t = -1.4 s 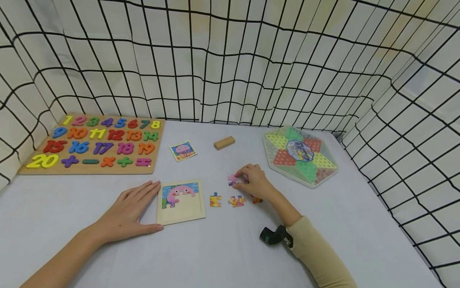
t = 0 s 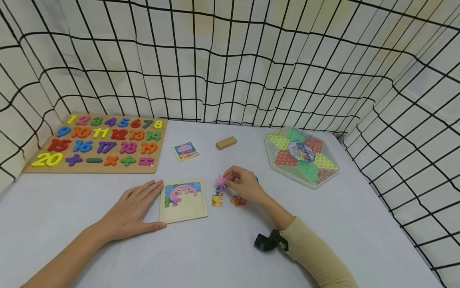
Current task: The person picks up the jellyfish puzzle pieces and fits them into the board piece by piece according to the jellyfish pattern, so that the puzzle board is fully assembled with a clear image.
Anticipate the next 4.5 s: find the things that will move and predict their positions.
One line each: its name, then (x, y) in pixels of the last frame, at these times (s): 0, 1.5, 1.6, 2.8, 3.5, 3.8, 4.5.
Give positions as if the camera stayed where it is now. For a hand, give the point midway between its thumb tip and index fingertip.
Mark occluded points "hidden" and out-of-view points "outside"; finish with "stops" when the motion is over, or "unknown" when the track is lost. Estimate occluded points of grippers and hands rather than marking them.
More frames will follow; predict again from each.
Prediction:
pink jellyfish body puzzle piece: (221, 183) (182, 200) stops
right hand: (215, 179) (178, 193) (178, 193) (176, 192) (173, 193) stops

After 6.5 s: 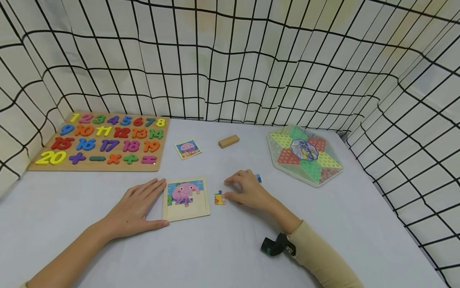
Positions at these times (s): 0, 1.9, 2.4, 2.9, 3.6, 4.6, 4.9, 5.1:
pink and blue edge puzzle piece: (257, 178) (255, 178) (255, 178) (247, 178) (220, 185) (198, 193) stops
right hand: (216, 189) (245, 179) (246, 178) (239, 176) (213, 181) (190, 190) stops

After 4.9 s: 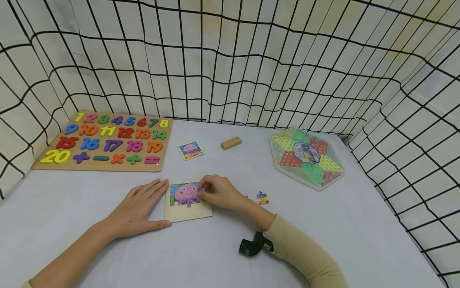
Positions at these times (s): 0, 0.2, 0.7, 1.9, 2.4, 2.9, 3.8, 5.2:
yellow and blue corner puzzle piece: (222, 199) (222, 199) (222, 199) (222, 199) (222, 199) (222, 199) (223, 198) (206, 203)
right hand: (191, 192) (190, 193) (191, 193) (188, 194) (196, 192) (207, 196) (212, 198) (197, 198)

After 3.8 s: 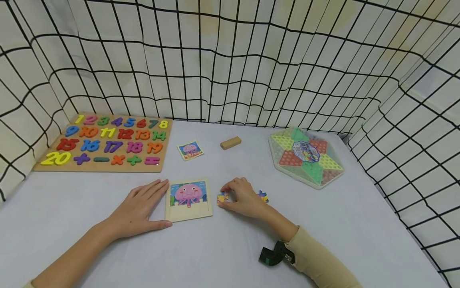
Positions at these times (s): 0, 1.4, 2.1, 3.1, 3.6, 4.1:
yellow and blue corner puzzle piece: (223, 198) (206, 203) (186, 208) (176, 210) stops
right hand: (212, 198) (197, 198) (177, 203) (166, 205) stops

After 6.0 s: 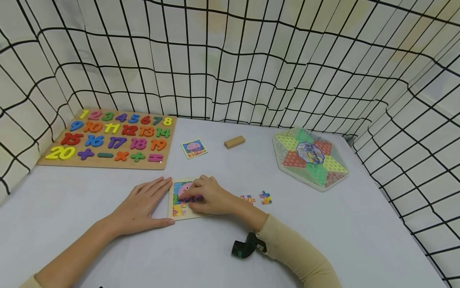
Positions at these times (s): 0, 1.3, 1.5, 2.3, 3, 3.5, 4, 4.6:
right hand: (177, 202) (170, 207) (172, 207) (196, 197) (224, 195) (233, 199) (233, 199) (235, 191)

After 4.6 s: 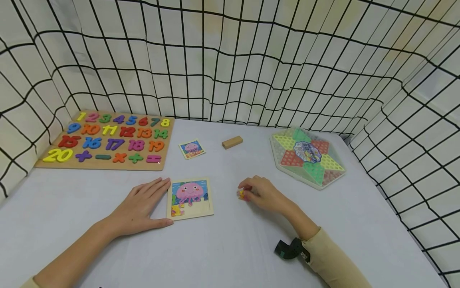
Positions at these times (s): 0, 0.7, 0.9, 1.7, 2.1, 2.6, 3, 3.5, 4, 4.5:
orange and pink tentacle puzzle piece: (243, 194) (227, 189) (219, 190) (193, 203) (188, 207) stops
right hand: (234, 190) (217, 185) (210, 186) (184, 198) (179, 204) (177, 204) (177, 206) (179, 206) (197, 201) (224, 195)

